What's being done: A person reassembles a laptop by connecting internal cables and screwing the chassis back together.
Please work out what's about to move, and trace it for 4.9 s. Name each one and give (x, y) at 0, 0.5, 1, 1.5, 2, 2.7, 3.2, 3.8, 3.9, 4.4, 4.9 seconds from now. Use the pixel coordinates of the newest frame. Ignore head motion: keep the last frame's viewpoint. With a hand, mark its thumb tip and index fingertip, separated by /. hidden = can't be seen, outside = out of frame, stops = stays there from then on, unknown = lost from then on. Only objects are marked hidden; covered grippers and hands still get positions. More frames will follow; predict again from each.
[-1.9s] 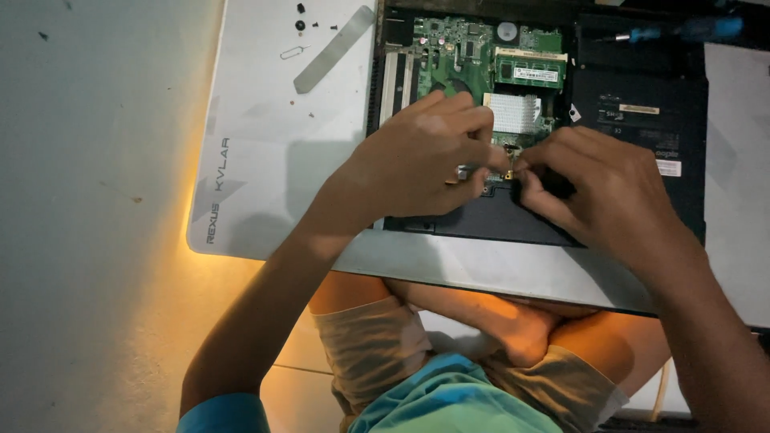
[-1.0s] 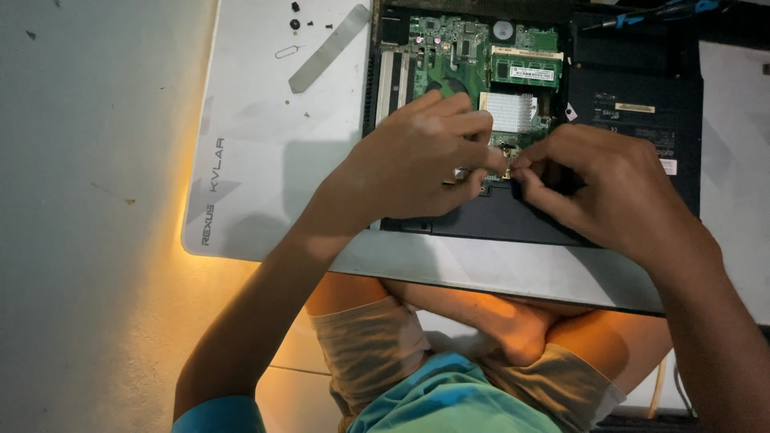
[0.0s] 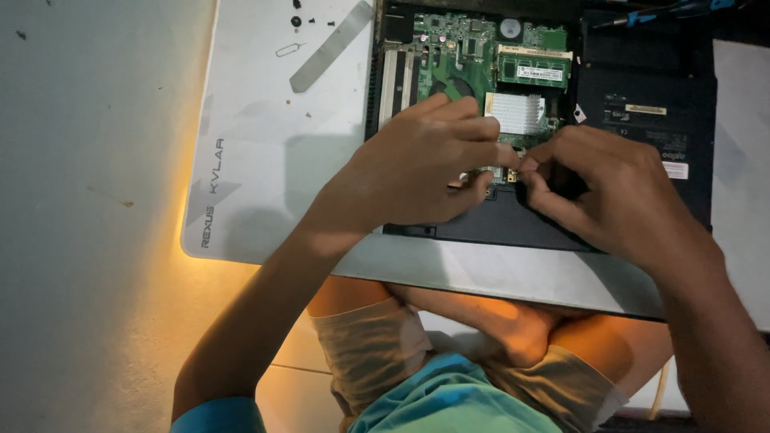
left hand: (483, 168)/(508, 162) (488, 179)/(507, 170) (487, 180)/(500, 174) (488, 181)/(500, 176) (490, 183)/(503, 175) (489, 181)/(504, 178) (488, 182)/(498, 179) (482, 183)/(504, 178) (481, 184)/(504, 180) (485, 186)/(509, 183) (485, 183)/(502, 185)
right hand: (537, 194)/(535, 172) (538, 196)/(536, 174) (540, 198)/(539, 177) (542, 199)/(541, 175) (537, 202)/(542, 177) (535, 198)/(536, 180) (535, 195)/(533, 176) (523, 193)/(523, 175) stops

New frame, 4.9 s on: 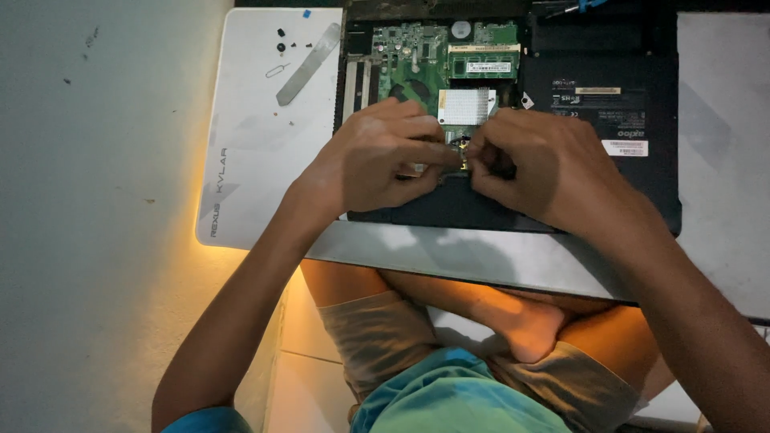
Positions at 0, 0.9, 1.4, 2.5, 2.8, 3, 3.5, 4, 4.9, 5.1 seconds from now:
thin black antenna cable with gold connector: (464, 148) (458, 145) (453, 139) stops
left hand: (436, 163)/(450, 163) (434, 164)/(457, 161) (430, 168)/(442, 163) (431, 172)/(453, 166) (433, 175)/(448, 166) (430, 175)/(453, 167) (431, 189)/(456, 170) (431, 195)/(453, 168) (435, 202)/(451, 176) (433, 203)/(447, 176)
right hand: (485, 170)/(481, 158) (484, 177)/(482, 161) (486, 177)/(483, 157) (471, 219)/(475, 152) (470, 224)/(465, 163) (476, 228)/(478, 159) (482, 232)/(492, 176) (478, 230)/(486, 170) (472, 229)/(488, 182) (473, 230)/(492, 182)

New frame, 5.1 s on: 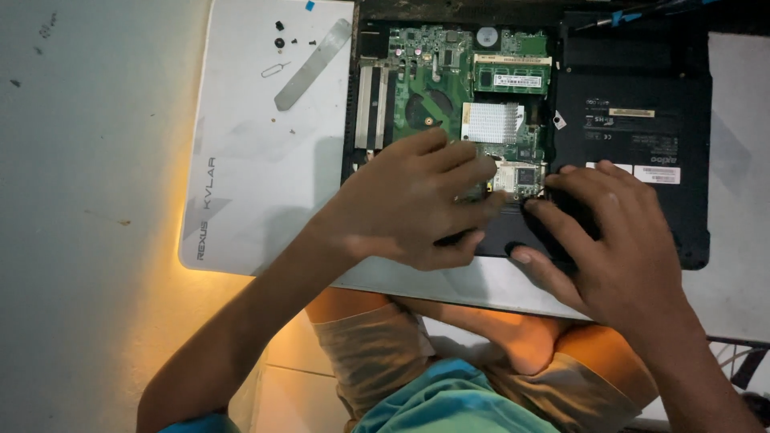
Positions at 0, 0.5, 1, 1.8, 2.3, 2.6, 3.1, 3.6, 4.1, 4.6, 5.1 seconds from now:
blue and black screwdriver: (651, 11) (651, 11) (651, 11) (651, 11) (651, 11) (651, 11) (651, 11) outside outside (647, 16) (645, 59)
left hand: (477, 227)/(492, 197) (483, 220)/(479, 192) (483, 224)/(494, 188) (476, 220)/(498, 187) (478, 215)/(484, 191) (480, 201)/(478, 191) (475, 183)/(491, 183) (416, 144)/(453, 136) (267, 107)/(288, 96) (281, 108)/(278, 110) (267, 103)/(275, 126)
right hand: (512, 251)/(535, 200) (516, 252)/(541, 201) (506, 255)/(534, 192) (519, 234)/(536, 193) (509, 224)/(543, 191) (513, 224)/(529, 175) (730, 32)/outside (655, 2)/outside outside outside/(644, 8) (586, 53)/(629, 70)

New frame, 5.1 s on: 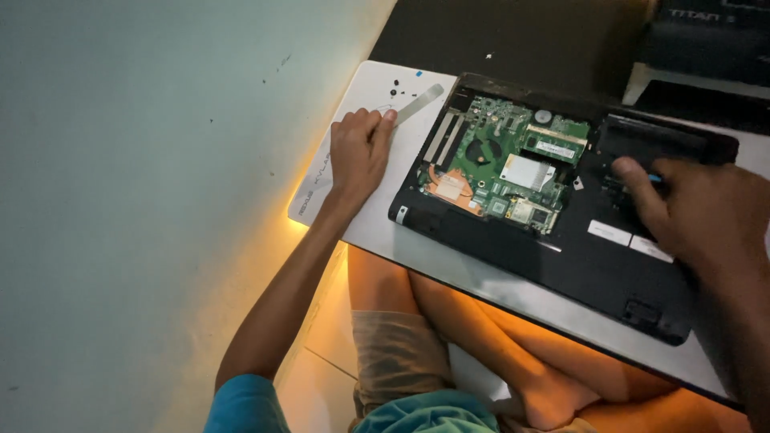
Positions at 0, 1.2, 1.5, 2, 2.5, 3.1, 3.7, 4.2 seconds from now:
blue and black screwdriver: (680, 183) (579, 130) (458, 149) (466, 161) (468, 167) stops
left hand: (394, 113)/(389, 132) (377, 135)/(387, 150) (374, 142)/(379, 140) (382, 152)/(389, 148) (393, 157)/(398, 155) (390, 156)/(396, 153) (391, 156)/(398, 156) (400, 180)/(403, 176)
right hand: (632, 163)/(667, 190) (583, 129)/(582, 114) (461, 162)/(451, 144) (467, 173)/(461, 156) (464, 175)/(460, 159) (464, 174)/(462, 161) (464, 174)/(464, 161) (476, 187)/(461, 161)

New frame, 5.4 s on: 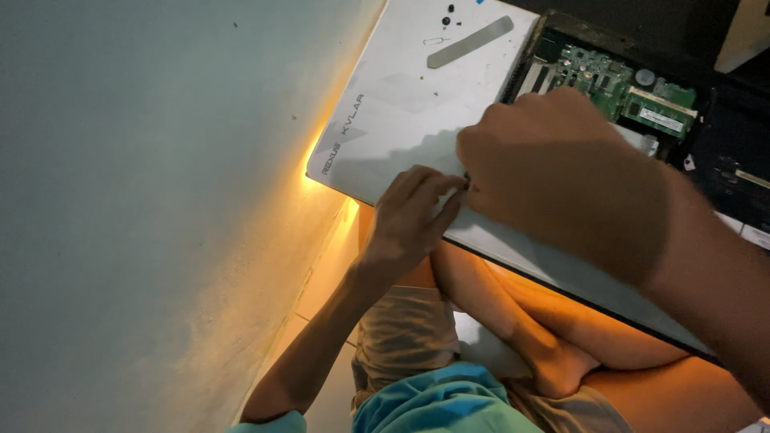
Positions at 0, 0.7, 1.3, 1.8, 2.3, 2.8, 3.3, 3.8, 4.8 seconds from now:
blue and black screwdriver: hidden (487, 147) hidden hidden (483, 164) (483, 166) (484, 169) (484, 167) (484, 162)
left hand: (460, 199)/(461, 182) (465, 196)/(473, 176) (460, 186)/(475, 172) (480, 213)/(477, 176) (466, 205)/(473, 176) (467, 214)/(487, 172) (436, 200)/(465, 140) (434, 200)/(461, 167) (432, 201)/(463, 170)
right hand: (480, 182)/(506, 166) (489, 150)/(499, 134) (461, 166)/(496, 162) (462, 169)/(528, 171) (476, 170)/(498, 147) (475, 173)/(512, 172) (471, 159)/(503, 140) (467, 150)/(516, 155) (470, 168)/(500, 135)

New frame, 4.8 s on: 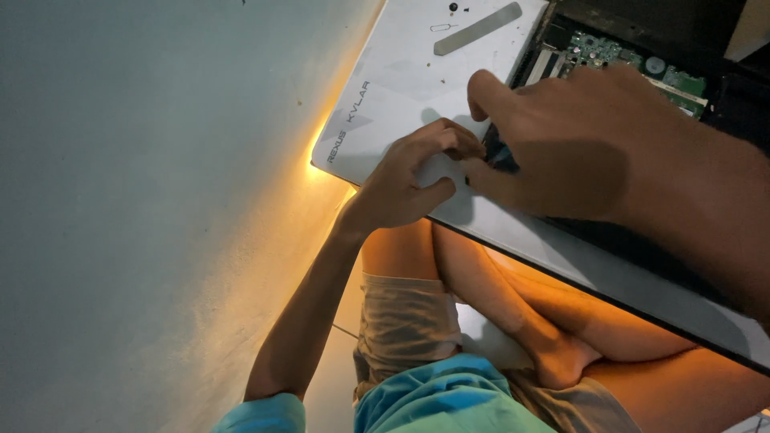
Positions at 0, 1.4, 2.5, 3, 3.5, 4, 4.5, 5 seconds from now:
blue and black screwdriver: (497, 147) hidden hidden hidden hidden (725, 138) outside outside
left hand: (443, 188)/(476, 155) (474, 197)/(491, 161) (470, 203)/(495, 157) (435, 70)/(449, 50) (475, 30)/(478, 23) (496, 22)/(501, 16) (744, 184)/(745, 180) (744, 326)/(761, 325)
right hand: (483, 153)/(514, 120) (489, 159)/(509, 138) (507, 170)/(504, 159) unknown

